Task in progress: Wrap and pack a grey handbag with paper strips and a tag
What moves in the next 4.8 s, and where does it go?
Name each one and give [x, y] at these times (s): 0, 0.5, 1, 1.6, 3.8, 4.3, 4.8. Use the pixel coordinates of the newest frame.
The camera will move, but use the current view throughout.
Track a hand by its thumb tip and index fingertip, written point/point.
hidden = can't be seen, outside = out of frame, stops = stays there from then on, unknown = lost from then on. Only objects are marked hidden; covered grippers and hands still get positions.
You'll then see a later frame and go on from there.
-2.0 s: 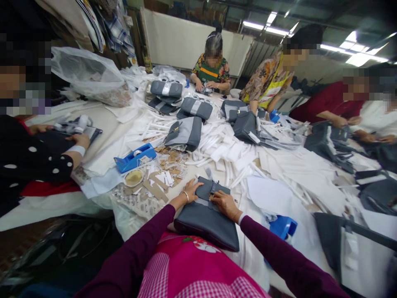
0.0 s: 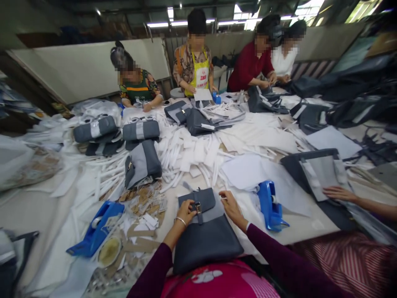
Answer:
grey handbag: [205, 230] [207, 228] [202, 215] [206, 230] [212, 207] [207, 219] [202, 231]
left hand: [194, 214]/[195, 204] [198, 222]/[202, 208] [195, 223]/[200, 208] [198, 219]/[201, 209] unknown
right hand: [222, 202]/[220, 196] [224, 226]/[222, 228] [220, 211]/[218, 209] [222, 228]/[221, 228] [248, 211]/[239, 202] unknown

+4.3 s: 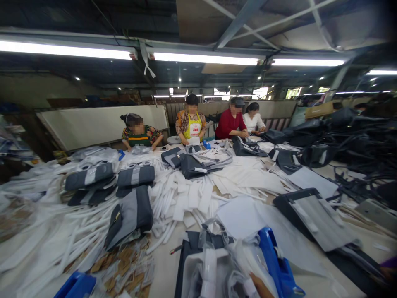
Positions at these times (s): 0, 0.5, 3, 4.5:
grey handbag: [207, 287] outside outside outside

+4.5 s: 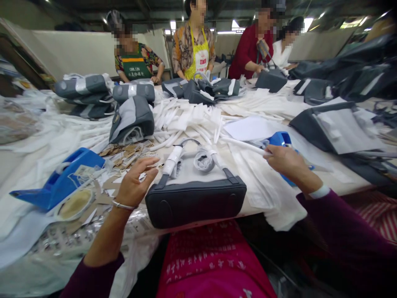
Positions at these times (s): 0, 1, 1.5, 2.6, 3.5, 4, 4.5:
grey handbag: [195, 186] [194, 189] [195, 189] [196, 190] [197, 194] stops
long white packing strip: [243, 145] [226, 146] [252, 159] [244, 154] [221, 166] [211, 172] [207, 179]
left hand: [157, 171]/[160, 162] [159, 204]/[154, 172] [159, 206]/[154, 172] [195, 207]/[193, 177] [207, 210]/[208, 184] stops
right hand: [266, 157]/[266, 156] [246, 159]/[242, 158] [280, 163]/[275, 161] [269, 146]/[256, 148] [248, 153]/[238, 156] [237, 165]/[228, 169] [225, 173]/[233, 165]

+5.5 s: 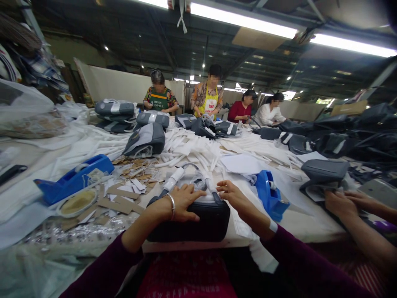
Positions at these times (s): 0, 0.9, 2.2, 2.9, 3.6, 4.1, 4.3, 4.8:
grey handbag: [190, 209] [187, 210] [179, 203] [183, 205] [195, 202] [192, 204] stops
long white packing strip: [197, 199] hidden [189, 203] [179, 196] [196, 195] [194, 196] [192, 195] [191, 198]
left hand: [198, 221]/[207, 197] [189, 229]/[189, 199] [153, 216]/[156, 212] [165, 211]/[165, 192] [170, 206]/[163, 194] [165, 207]/[162, 197] stops
right hand: [220, 198]/[218, 187] [199, 221]/[193, 191] [203, 222]/[191, 200] [190, 222]/[183, 198] [221, 222]/[230, 206] [215, 216]/[226, 186] [214, 216]/[221, 185] [210, 207]/[220, 184]

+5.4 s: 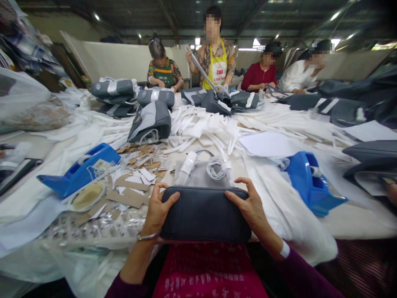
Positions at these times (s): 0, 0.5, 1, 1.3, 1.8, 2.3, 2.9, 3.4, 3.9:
left hand: [179, 193]/[167, 189] [180, 194]/[170, 192] [188, 174]/[184, 167] [185, 170]/[181, 158] [193, 157]/[199, 148] [204, 157]/[206, 158] [202, 159]/[206, 160] [208, 155]/[207, 160] [207, 157]/[206, 161]
right hand: [228, 192]/[235, 183] [213, 199]/[203, 187] [193, 201]/[187, 194] [194, 200]/[186, 192] [193, 199]/[186, 193] [195, 200]/[190, 200] [214, 179]/[209, 175] [217, 169]/[217, 162] [224, 168]/[220, 161]

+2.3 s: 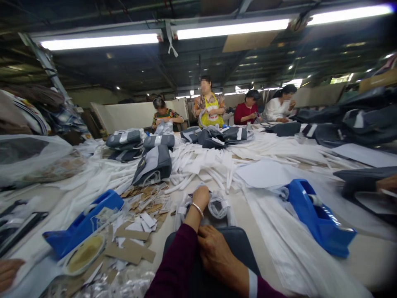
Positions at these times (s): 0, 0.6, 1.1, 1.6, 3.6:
right hand: [198, 248]/[192, 249] [215, 220]/[209, 216] [216, 209]/[214, 201] [222, 208]/[218, 200] [276, 195]/[285, 200]

